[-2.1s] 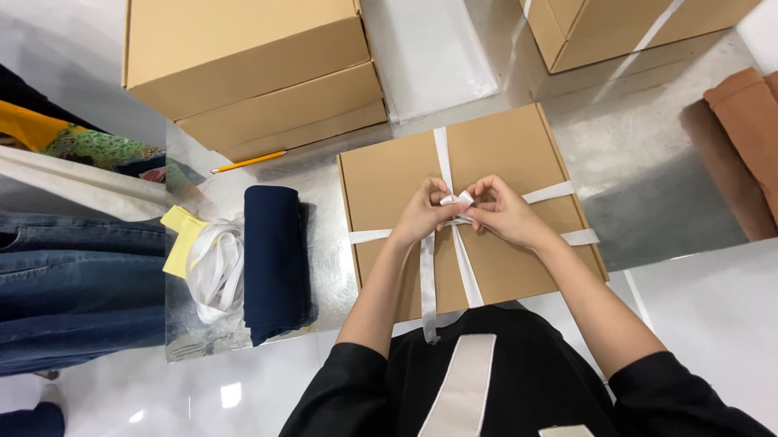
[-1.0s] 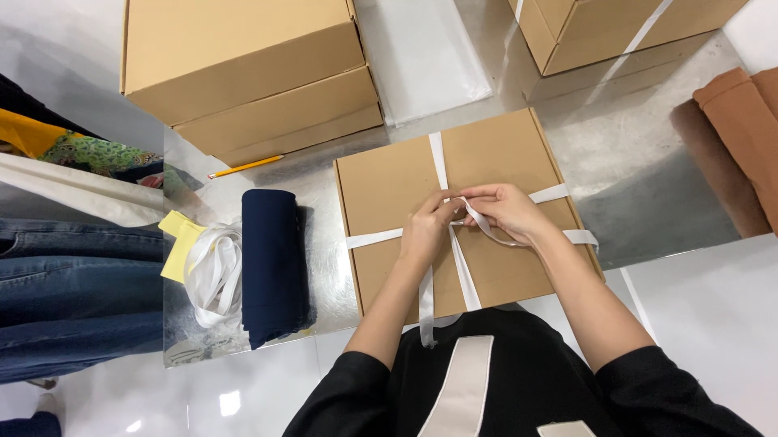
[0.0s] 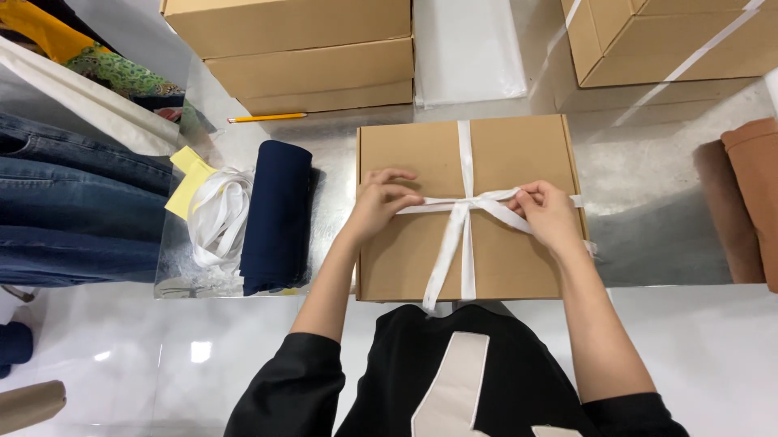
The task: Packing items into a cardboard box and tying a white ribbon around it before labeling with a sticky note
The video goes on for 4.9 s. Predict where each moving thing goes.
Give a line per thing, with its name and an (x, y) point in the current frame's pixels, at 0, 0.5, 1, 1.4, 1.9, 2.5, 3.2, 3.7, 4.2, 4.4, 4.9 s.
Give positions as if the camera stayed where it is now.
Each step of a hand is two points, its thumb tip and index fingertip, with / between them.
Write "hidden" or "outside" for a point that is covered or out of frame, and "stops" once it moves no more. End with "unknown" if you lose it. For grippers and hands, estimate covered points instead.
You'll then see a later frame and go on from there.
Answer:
flat cardboard box: (469, 209) (469, 209) (469, 209) (468, 204) (498, 190) (509, 172) (500, 172) stops
white ribbon: (468, 203) (468, 209) (466, 212) (508, 179) stops
yellow pencil: (267, 118) (267, 118) (267, 118) (267, 118) (267, 118) (267, 118) (267, 118) (267, 118) (252, 118) (258, 137) (215, 129)
left hand: (420, 201)/(420, 198) (396, 198)/(394, 200) (385, 207)/(385, 202) (383, 213)/(374, 192) (412, 188)/(408, 166) (411, 170)/(407, 148) (413, 193)/(402, 174) (168, 210)/(164, 202) (177, 187)/(167, 178) (181, 190)/(174, 183) (175, 187)/(165, 183)
right hand: (520, 194)/(516, 191) (526, 204)/(522, 203) (540, 206)/(537, 197) (581, 233)/(589, 219) (620, 206)/(628, 196) (625, 189)/(638, 178) (436, 183)/(438, 160) (269, 137)/(270, 120) (256, 133)/(253, 118) (265, 139)/(261, 127) (217, 131)/(212, 133)

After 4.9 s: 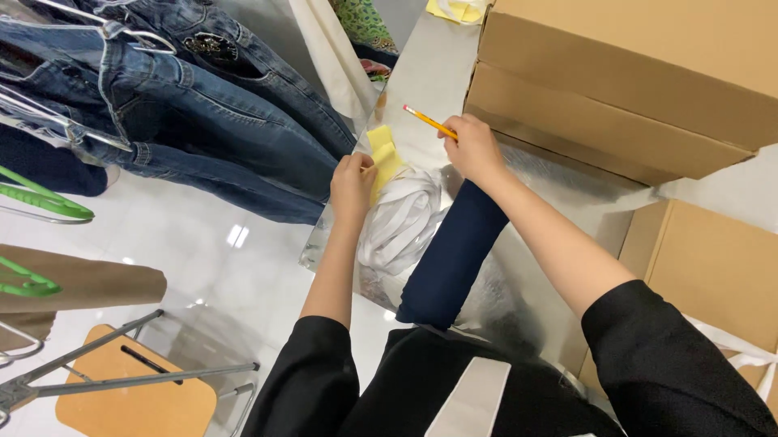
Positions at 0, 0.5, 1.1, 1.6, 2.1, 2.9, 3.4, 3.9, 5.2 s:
yellow pencil: (447, 132) (410, 149) (405, 152) (405, 153) (397, 150) (687, 330) outside outside outside
yellow sticky note: (384, 168) (385, 185) (384, 189) (384, 192) (351, 195) (768, 295) outside outside outside
left hand: (374, 172)/(369, 166) (373, 173)/(369, 149) (370, 174)/(369, 147) (374, 175)/(369, 161) (338, 187)/(335, 178) (750, 276)/(748, 255) outside outside outside
right hand: (449, 137)/(442, 135) (391, 156)/(391, 146) (392, 162)/(395, 157) (394, 158)/(402, 166) (386, 162)/(389, 159) (696, 279)/(697, 276) outside outside outside

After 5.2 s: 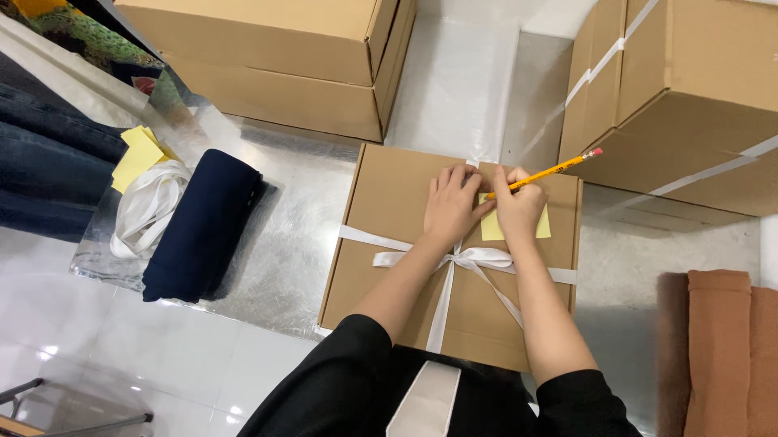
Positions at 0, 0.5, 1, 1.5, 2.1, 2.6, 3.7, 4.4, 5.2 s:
yellow pencil: (542, 174) (547, 174) (550, 175) (552, 174) (564, 172) (561, 171) (571, 172) (581, 173) (595, 173)
left hand: (491, 206)/(481, 192) (497, 204)/(477, 162) stops
right hand: (501, 168)/(504, 191) (506, 169)/(508, 191) (511, 169)/(512, 191) (513, 168)/(516, 190) (522, 169)/(523, 191) (520, 172)/(522, 193) (529, 169)/(529, 191) (536, 167)/(535, 190) (549, 165)/(543, 188)

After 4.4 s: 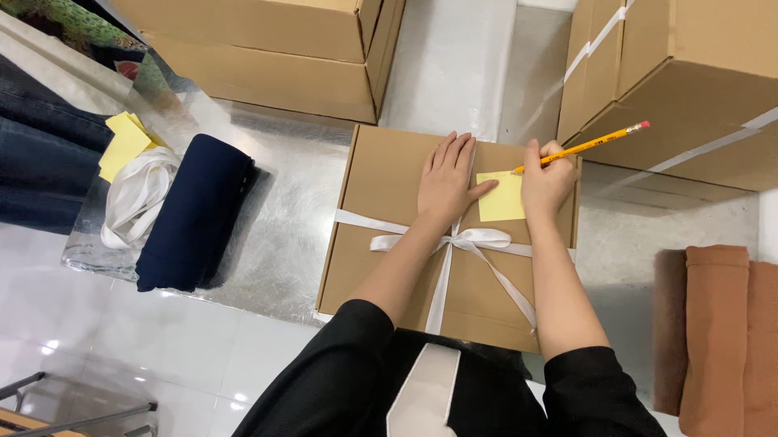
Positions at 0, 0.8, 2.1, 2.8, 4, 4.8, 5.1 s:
yellow pencil: (580, 148) (594, 147) (599, 153) (550, 160) (547, 156) (556, 153) (558, 154)
right hand: (535, 144)/(534, 167) (547, 141)/(541, 165) (557, 144)/(551, 163) (495, 146)/(496, 167) (504, 149)/(505, 174) (512, 152)/(513, 174) (514, 154)/(516, 176)

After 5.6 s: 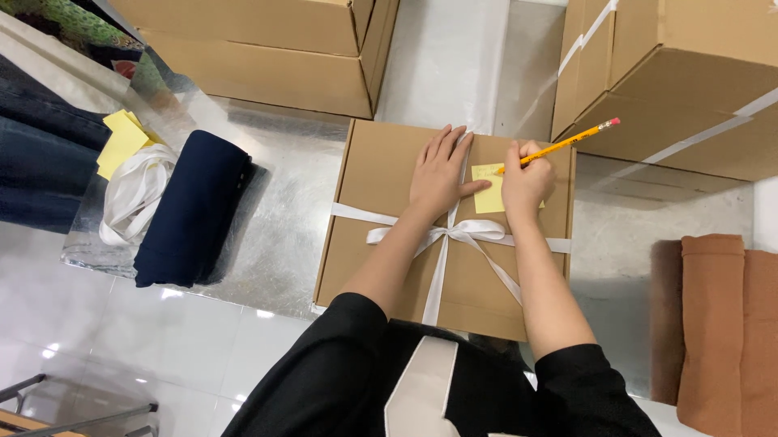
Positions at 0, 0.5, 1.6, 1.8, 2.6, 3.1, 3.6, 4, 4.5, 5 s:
yellow pencil: (558, 146) (550, 187) (545, 189) (529, 193) (518, 200) (492, 179) (525, 184) (516, 203) (528, 176) (551, 186)
yellow sticky note: (506, 188) (506, 188) (500, 191) (494, 192) (489, 196) (481, 197) (494, 196) stops
left hand: (488, 185)/(470, 134) (489, 185)/(471, 135) (459, 198)/(448, 174) (458, 200)/(453, 174) (454, 203)/(462, 178) (457, 205)/(460, 177) (460, 211)/(457, 179) (462, 214)/(458, 178) (461, 223)/(448, 176) (458, 227)/(449, 178)
right hand: (515, 144)/(515, 167) (544, 158)/(545, 151) (530, 172)/(532, 167) (521, 169)/(523, 168) (512, 169)/(521, 171) (474, 167)/(509, 142) (520, 166)/(535, 149) (490, 211)/(534, 169) (523, 172)/(553, 153) (559, 189)/(587, 153)

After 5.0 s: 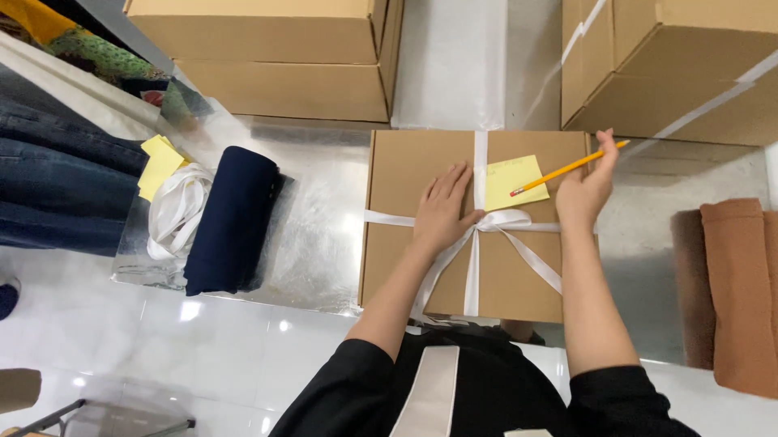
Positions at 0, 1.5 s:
yellow pencil: (569, 168) (250, 106)
left hand: (483, 215)/(471, 169) (310, 121)/(311, 123)
right hand: (578, 169)/(602, 132) (374, 170)/(401, 130)

